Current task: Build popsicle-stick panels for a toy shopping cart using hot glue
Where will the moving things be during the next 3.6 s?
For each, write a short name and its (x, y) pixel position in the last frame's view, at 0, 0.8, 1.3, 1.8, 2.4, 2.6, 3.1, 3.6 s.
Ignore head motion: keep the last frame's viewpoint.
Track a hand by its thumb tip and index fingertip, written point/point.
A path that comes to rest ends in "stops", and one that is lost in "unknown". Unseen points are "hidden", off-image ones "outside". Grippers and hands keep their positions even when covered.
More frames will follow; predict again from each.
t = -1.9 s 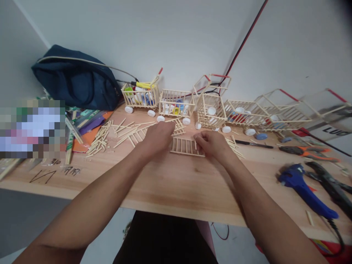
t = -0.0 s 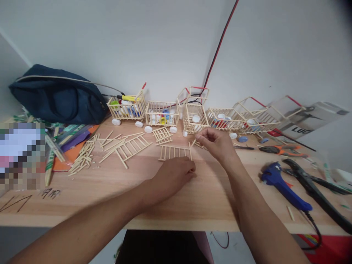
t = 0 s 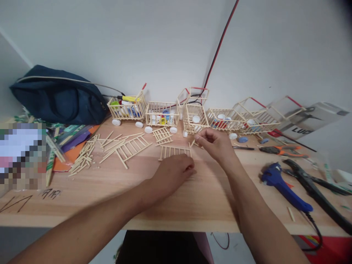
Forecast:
short wooden stick: (194, 142) (183, 146) (182, 143) (185, 143) (183, 140) (184, 140) (183, 139) (183, 134)
left hand: (193, 169)/(190, 171) (180, 149)/(183, 152) (182, 144)/(182, 151) (183, 143)/(183, 150) (181, 144)/(181, 149) (181, 143)/(181, 149) (180, 141)/(179, 146) (167, 127)/(166, 130)
right hand: (194, 137)/(197, 142) (183, 141)/(185, 149) (183, 140)/(187, 146) (186, 139)/(190, 145) (184, 139)/(188, 145) (184, 137)/(188, 144) (186, 138)/(188, 147) (186, 139)/(184, 147)

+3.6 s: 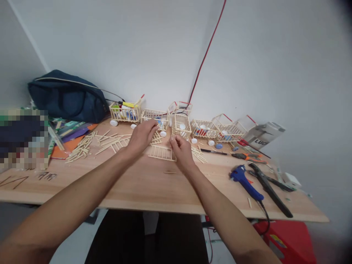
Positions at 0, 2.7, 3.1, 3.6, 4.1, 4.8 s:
long wooden chopstick: hidden (55, 106) (155, 129) (162, 127) (210, 132) (179, 140)
long wooden chopstick: hidden (57, 108) (156, 130) (163, 127) (209, 133) (179, 141)
clear chopstick wrapper with green print: hidden (52, 101) (153, 125) (156, 144) (139, 173) hidden
left hand: (158, 127)/(158, 130) (61, 99)/(54, 104) (152, 110)/(153, 116) (167, 130)/(165, 140) (150, 159)/(145, 173) (112, 111)/(114, 110)
right hand: (173, 139)/(171, 145) (180, 134)/(175, 141) (163, 143)/(163, 155) (169, 140)/(166, 148) (219, 125)/(219, 131) (192, 127)/(190, 132)

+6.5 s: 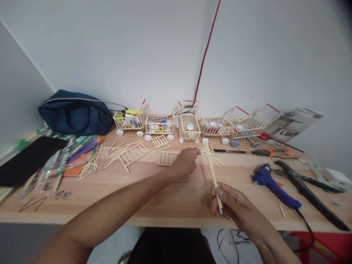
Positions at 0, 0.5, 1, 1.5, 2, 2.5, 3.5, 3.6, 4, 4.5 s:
long wooden chopstick: (213, 177) (205, 174) (198, 177) (200, 177) (203, 181) (207, 181) (199, 168) (206, 164) (207, 186) (185, 168)
long wooden chopstick: (214, 177) (204, 174) (197, 177) (199, 177) (202, 181) (205, 180) (197, 169) (204, 165) (203, 185) (183, 171)
left hand: (190, 160)/(201, 158) (212, 162)/(207, 169) (206, 167)/(202, 173) (208, 171)/(203, 179) (214, 180)/(207, 184) (212, 178)/(212, 185) (209, 174)/(204, 181) (211, 181)/(206, 190) (202, 188)/(202, 191) (196, 158)/(195, 168)
right hand: (215, 187)/(211, 197) (205, 185)/(204, 196) (201, 208)/(198, 195) (207, 202)/(206, 200) (198, 199)/(202, 211) (202, 197)/(203, 211) (212, 189)/(214, 200) (217, 188)/(220, 199) (216, 186)/(218, 195) (194, 154)/(196, 161)

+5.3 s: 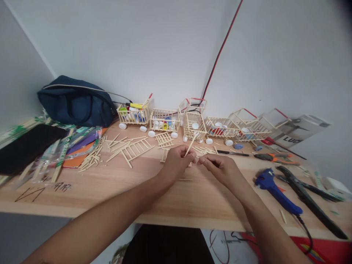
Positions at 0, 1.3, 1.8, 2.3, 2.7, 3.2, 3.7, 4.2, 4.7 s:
long wooden chopstick: hidden (214, 129) (210, 133) (231, 114) (222, 109) (207, 114) (208, 113) (205, 112) (210, 110)
long wooden chopstick: (185, 154) (168, 134) (164, 135) (168, 140) stops
left hand: (197, 154)/(195, 155) (179, 133)/(179, 136) (170, 139)/(172, 139) (175, 139)/(172, 148) stops
right hand: (201, 160)/(200, 167) (215, 124)/(209, 129) (211, 129)/(206, 136) (221, 116)/(213, 122) (215, 111)/(207, 118) (201, 117)/(198, 123) (203, 117)/(199, 123) (193, 124)/(196, 130) (197, 124)/(197, 127)

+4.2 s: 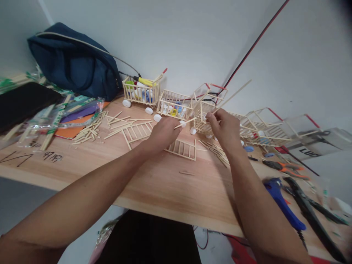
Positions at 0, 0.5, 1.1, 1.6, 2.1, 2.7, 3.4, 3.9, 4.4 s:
long wooden chopstick: (226, 101) (233, 99) (240, 104) (225, 108) (225, 108) (241, 127) (224, 126) stops
long wooden chopstick: (175, 128) (175, 128) (175, 128) (176, 129) (176, 129) (181, 124) (195, 119) (192, 117) (191, 118)
left hand: (180, 129)/(177, 137) (180, 128)/(177, 137) (180, 129)/(177, 137) (181, 130)/(177, 138) (180, 130)/(177, 138) (188, 128)/(192, 128) (203, 122)/(206, 122) (201, 120)/(204, 120) (200, 121)/(203, 119)
right hand: (208, 114)/(208, 121) (212, 114)/(211, 118) (219, 116)/(218, 124) (208, 121)/(209, 127) (207, 121)/(209, 128) (240, 120)/(236, 126) (226, 125)/(225, 130) stops

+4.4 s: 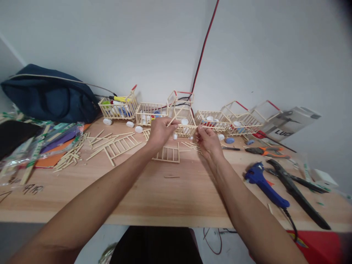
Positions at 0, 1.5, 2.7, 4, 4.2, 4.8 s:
long wooden chopstick: (197, 127) (198, 126) (194, 127) (213, 115) (215, 116) (194, 121)
long wooden chopstick: (168, 125) (168, 123) (167, 124) (167, 125) (163, 160) (173, 169)
left hand: (176, 125)/(179, 123) (175, 124)/(178, 123) (174, 126)/(177, 122) (178, 126)/(174, 138) (179, 158)/(180, 163) (189, 169)/(194, 170)
right hand: (199, 124)/(200, 131) (203, 125)/(202, 125) (199, 128)/(196, 128) (216, 119)/(213, 124) (216, 118)/(214, 123) (201, 126)/(200, 130)

